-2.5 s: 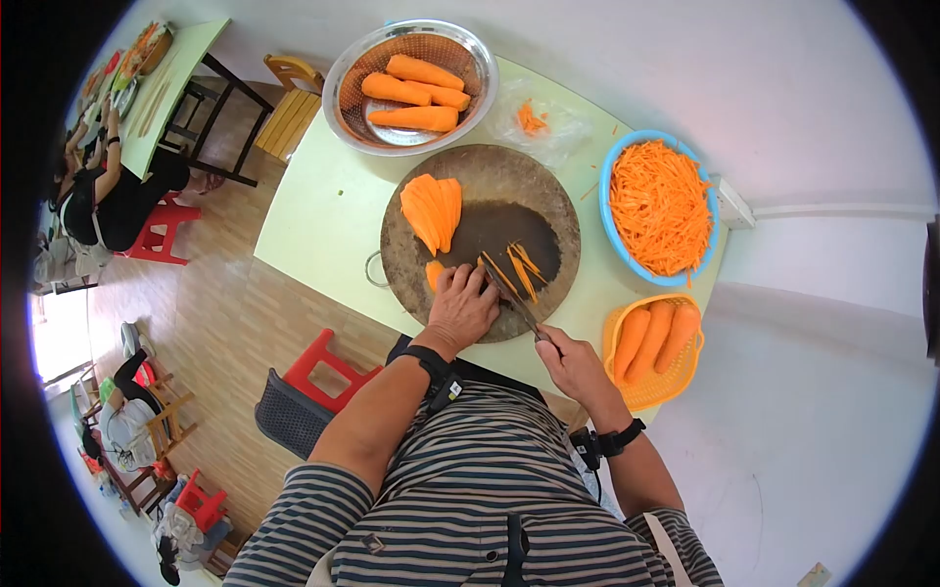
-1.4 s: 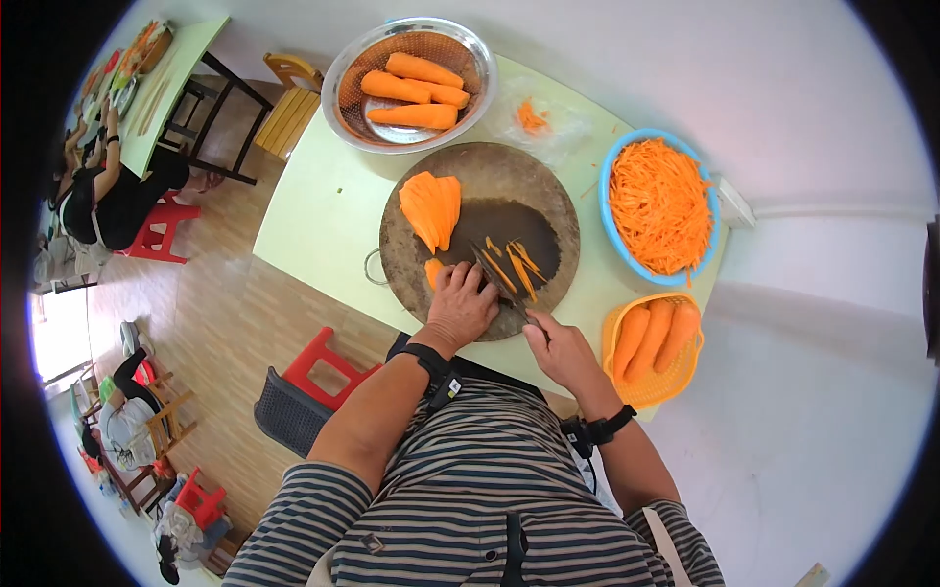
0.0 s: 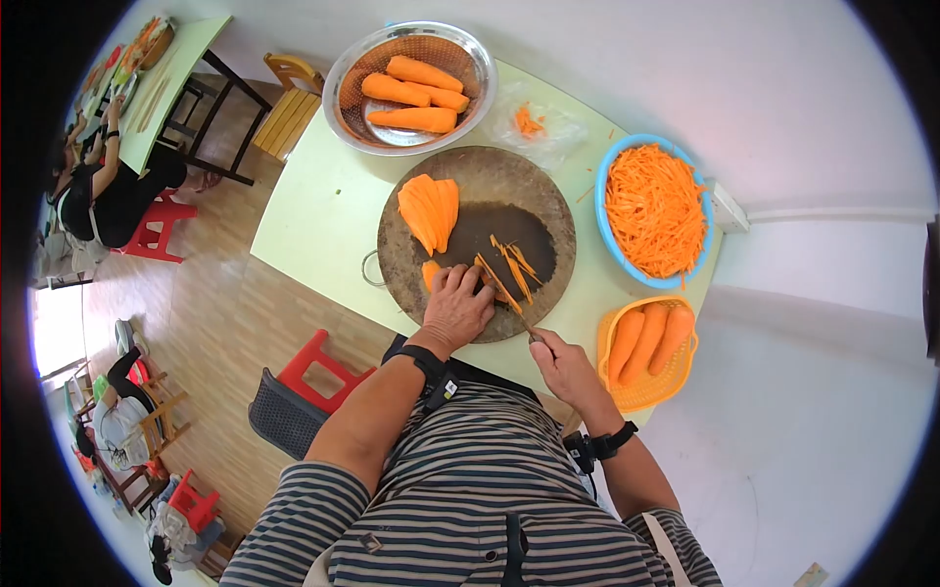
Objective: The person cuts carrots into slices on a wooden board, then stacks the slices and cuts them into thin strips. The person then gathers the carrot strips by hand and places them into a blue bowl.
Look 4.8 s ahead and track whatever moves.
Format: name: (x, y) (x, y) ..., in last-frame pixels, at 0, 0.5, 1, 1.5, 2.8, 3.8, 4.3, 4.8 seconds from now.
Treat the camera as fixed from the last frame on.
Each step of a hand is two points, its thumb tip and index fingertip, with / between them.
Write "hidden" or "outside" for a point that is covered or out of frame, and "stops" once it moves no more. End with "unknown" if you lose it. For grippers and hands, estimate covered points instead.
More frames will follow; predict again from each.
kitchen cleaver: (508, 299) (515, 276) (510, 302) (513, 273) (505, 293) (498, 282) (508, 295) (507, 300)
right hand: (534, 345)/(533, 332) (531, 317)/(528, 310) (534, 346)/(533, 334) (531, 319)/(528, 312) (524, 340)/(527, 328) (519, 328)/(520, 315) (529, 344)/(527, 333) (530, 348)/(529, 336)

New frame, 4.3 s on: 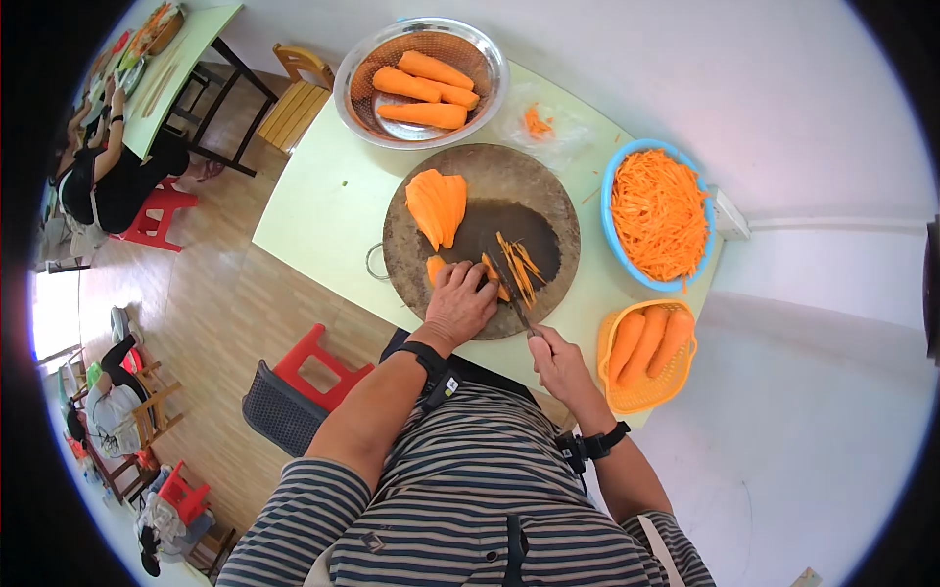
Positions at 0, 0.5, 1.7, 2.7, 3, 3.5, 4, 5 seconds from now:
kitchen cleaver: (513, 292) (511, 297) (506, 292) (505, 292) (516, 269) (507, 297) (507, 278) (503, 274)
small stack of carrot slices: (467, 277) (464, 278) (459, 277) (452, 276) (452, 276) (448, 275) stops
right hand: (532, 341)/(530, 331) (533, 345)/(532, 334) (527, 334)/(527, 326) (527, 334)/(525, 323) (533, 317)/(525, 314) (529, 343)/(525, 337) (530, 328)/(524, 325) (523, 320)/(517, 319)

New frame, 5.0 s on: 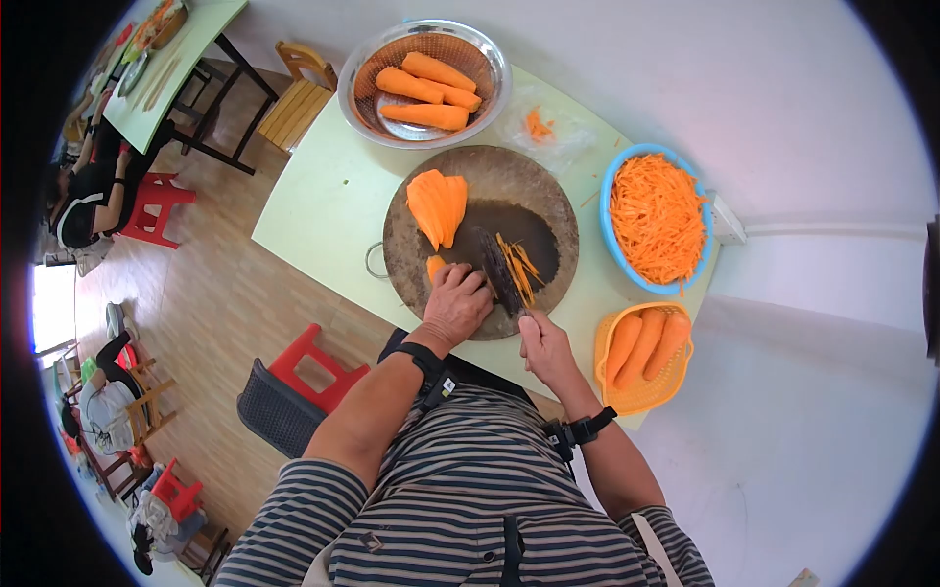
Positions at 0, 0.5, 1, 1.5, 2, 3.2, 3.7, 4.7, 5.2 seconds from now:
kitchen cleaver: (502, 274) (504, 298) (496, 277) (502, 299) (503, 298) (525, 280) (532, 277) (518, 296) (535, 282)
small stack of carrot slices: (442, 274) (443, 274) (442, 273) (442, 274) (441, 273) (441, 272) (442, 274) (452, 278) (468, 294)
left hand: (487, 302)/(489, 290) (488, 298)/(487, 288) (487, 299)/(487, 290) (487, 295)/(486, 288) (486, 297)/(485, 289) (487, 298)/(490, 287) (447, 294)/(447, 276) (455, 284)/(436, 259) (467, 291)/(451, 270)
right hand: (522, 319)/(516, 319) (527, 342)/(520, 339) (517, 323)/(514, 321) (526, 344)/(519, 340) (529, 340)/(523, 339) (545, 333)/(535, 331) (555, 328)/(543, 329) (543, 339)/(534, 341) (559, 324)/(550, 321)

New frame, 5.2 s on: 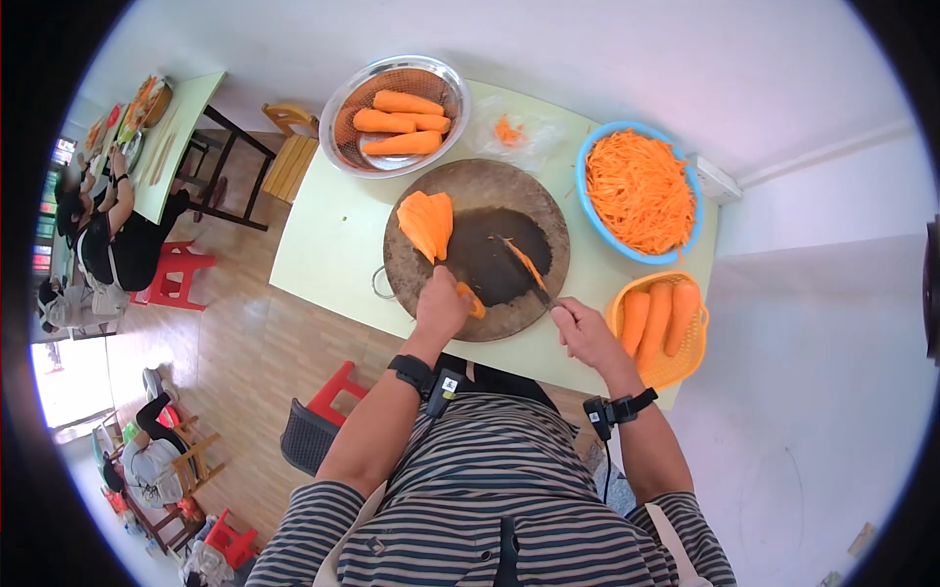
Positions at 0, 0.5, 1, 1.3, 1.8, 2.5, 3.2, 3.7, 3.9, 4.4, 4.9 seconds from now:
kitchen cleaver: (526, 274) (527, 266) (523, 282) (521, 284) (521, 284) (519, 282) (514, 289) (517, 288) (521, 281) (517, 291) (502, 303)
small stack of carrot slices: (470, 299) (486, 285) (489, 283) (491, 282) (498, 282) (500, 282) (497, 285) (497, 284) (498, 284) (497, 284) (491, 296)
left hand: (469, 297)/(450, 280) (481, 280)/(474, 271) (488, 296)/(486, 283) (490, 290)/(486, 277) (498, 290)/(493, 283) (499, 288)/(497, 284) (493, 297)/(493, 288) stops
right hand: (555, 310)/(550, 309) (555, 303)/(547, 306) (544, 322)/(541, 318) (544, 322)/(541, 316) (543, 325)/(541, 320) (539, 324)/(540, 318) (535, 328)/(536, 320) (542, 327)/(537, 325) (552, 317)/(541, 326) (540, 330)/(539, 322) (525, 352)/(529, 333)

